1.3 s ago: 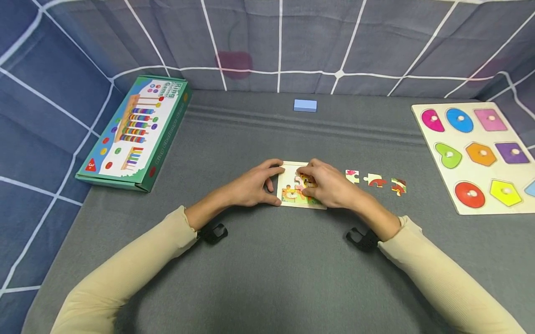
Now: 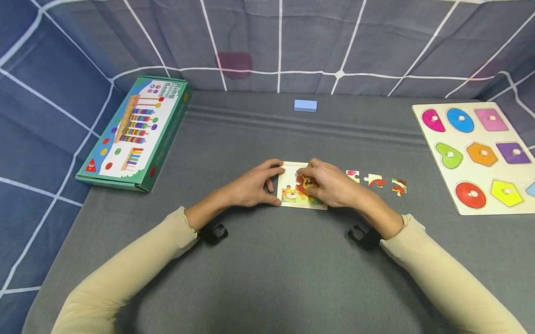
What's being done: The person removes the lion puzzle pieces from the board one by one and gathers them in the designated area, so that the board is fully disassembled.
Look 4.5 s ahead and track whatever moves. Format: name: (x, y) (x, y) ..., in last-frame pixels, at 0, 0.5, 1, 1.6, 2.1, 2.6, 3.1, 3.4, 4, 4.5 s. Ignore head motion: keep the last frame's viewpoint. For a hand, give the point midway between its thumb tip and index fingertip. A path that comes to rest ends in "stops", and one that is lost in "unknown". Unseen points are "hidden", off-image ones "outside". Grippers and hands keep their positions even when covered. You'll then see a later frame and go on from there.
lion face puzzle piece: (303, 182) (304, 182) (304, 182) (312, 185) (338, 193) (369, 203) (378, 199) (378, 199) (378, 200) (378, 196)
right hand: (299, 184) (299, 184) (299, 181) (309, 180) (336, 190) (370, 199) (373, 199) (373, 201) (374, 203) (366, 196)

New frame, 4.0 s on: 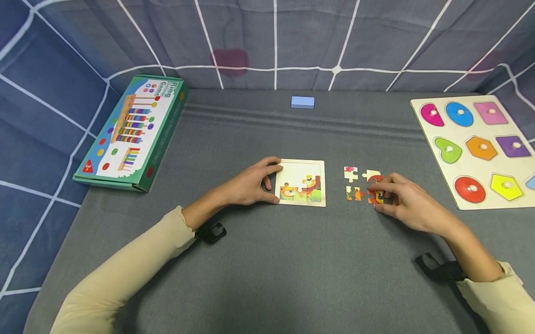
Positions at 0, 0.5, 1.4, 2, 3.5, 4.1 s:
red mane and yellow edge puzzle piece: (312, 182) (312, 182) (313, 182) (312, 181) (318, 180) (349, 188)
right hand: (372, 199) (364, 193) (306, 187) (306, 187) (318, 180) (348, 188)

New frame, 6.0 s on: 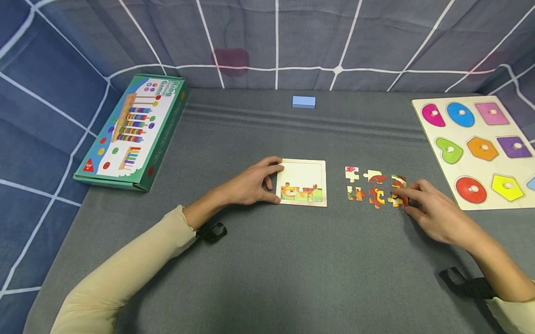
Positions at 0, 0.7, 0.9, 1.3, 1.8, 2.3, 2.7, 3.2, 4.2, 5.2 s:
orange and yellow corner puzzle piece: (288, 192) (288, 192) (288, 192) (288, 192) (288, 191) (288, 191) (288, 190) (289, 188) (326, 200) (357, 216)
right hand: (401, 202) (357, 198) (327, 198) (289, 194) (284, 195) (283, 195) (283, 194) (286, 189) (323, 202) (354, 217)

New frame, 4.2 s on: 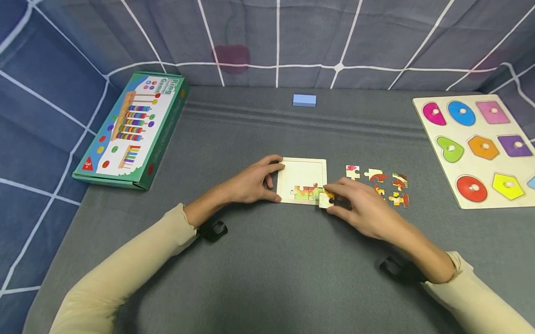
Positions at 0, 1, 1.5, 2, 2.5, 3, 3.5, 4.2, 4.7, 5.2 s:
orange and yellow corner puzzle piece: (327, 199) (357, 215) stops
right hand: (324, 201) (355, 216) (356, 217) (356, 216) (349, 210) (307, 201) (297, 198) stops

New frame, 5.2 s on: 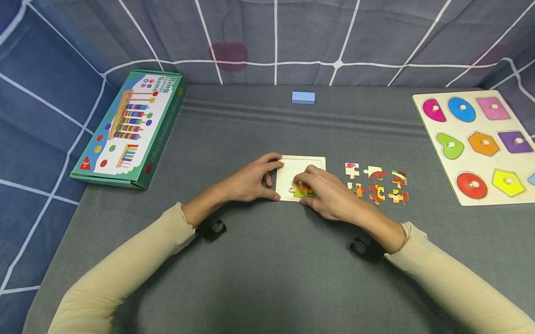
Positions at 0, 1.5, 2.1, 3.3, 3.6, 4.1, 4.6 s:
orange and green edge puzzle piece: (301, 190) (331, 196) (377, 210) (380, 216) (380, 216) hidden hidden
right hand: (295, 195) (327, 200) (373, 214) (377, 220) (375, 218) (346, 206) (310, 195)

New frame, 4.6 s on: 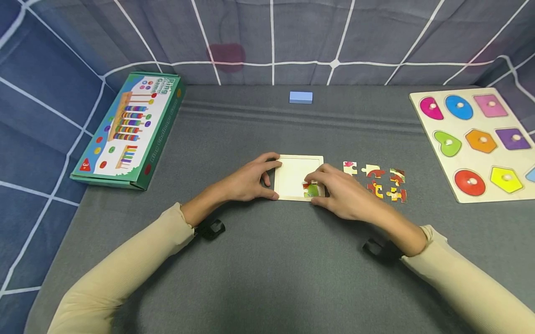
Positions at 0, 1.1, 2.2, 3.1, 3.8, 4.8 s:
green corner puzzle piece: (312, 190) (312, 189) (312, 188) (315, 191) (329, 190) (380, 207)
right hand: (308, 194) (305, 193) (304, 193) (306, 195) (321, 196) (374, 212)

